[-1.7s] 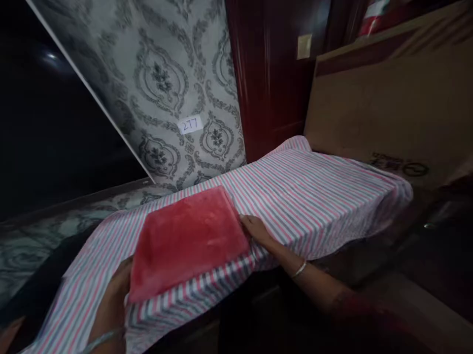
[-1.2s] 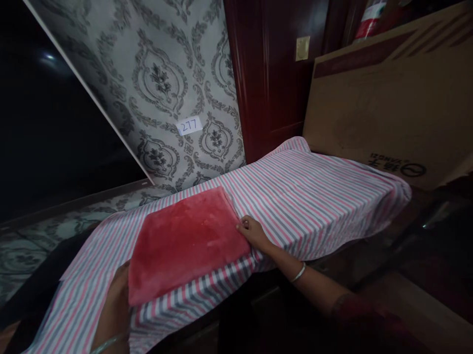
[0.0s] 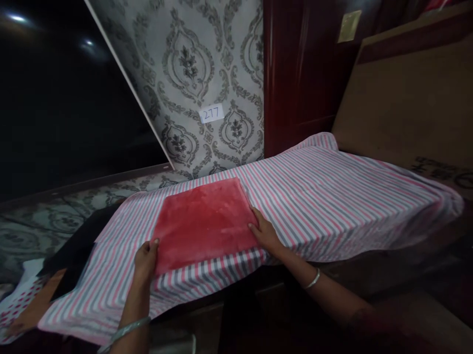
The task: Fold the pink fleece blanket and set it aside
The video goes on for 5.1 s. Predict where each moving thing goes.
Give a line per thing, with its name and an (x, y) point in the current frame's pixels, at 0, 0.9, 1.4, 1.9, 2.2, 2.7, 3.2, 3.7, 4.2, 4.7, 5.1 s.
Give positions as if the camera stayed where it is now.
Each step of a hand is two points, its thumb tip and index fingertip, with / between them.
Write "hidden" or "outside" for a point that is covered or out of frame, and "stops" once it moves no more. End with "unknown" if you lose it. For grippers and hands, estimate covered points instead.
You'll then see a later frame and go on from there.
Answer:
pink fleece blanket: (205, 223) (206, 227) (207, 226) (206, 226) (206, 225) (194, 218) (214, 231) (221, 235) (220, 235) (219, 226) (216, 225)
right hand: (250, 225)/(249, 207) (221, 210)/(224, 197) (232, 205)/(233, 190) (238, 202)/(239, 192) (236, 199)/(233, 198) (222, 164)/(217, 152) (233, 197)/(229, 186) (202, 201)/(201, 190) (205, 203)/(202, 193) (251, 217)/(255, 200) (248, 220)/(255, 205)

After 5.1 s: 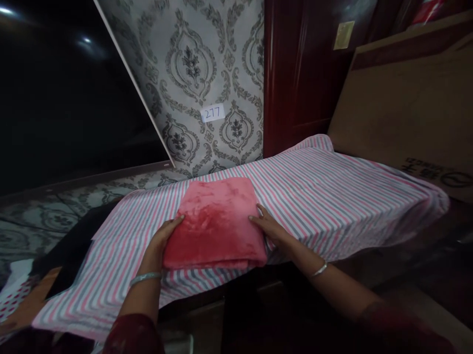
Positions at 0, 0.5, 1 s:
right hand: (249, 216)/(255, 203) (250, 252)/(250, 227) (254, 264)/(246, 262)

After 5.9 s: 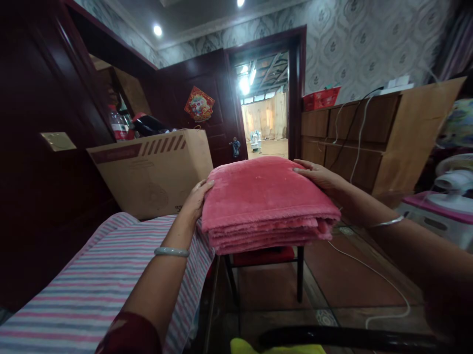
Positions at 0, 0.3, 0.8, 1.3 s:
left hand: (216, 182)/(213, 179) (205, 186)/(200, 183) (170, 231)/(173, 226) outside
right hand: (292, 168)/(290, 160) (295, 163)/(296, 158) (293, 161)/(284, 152) outside

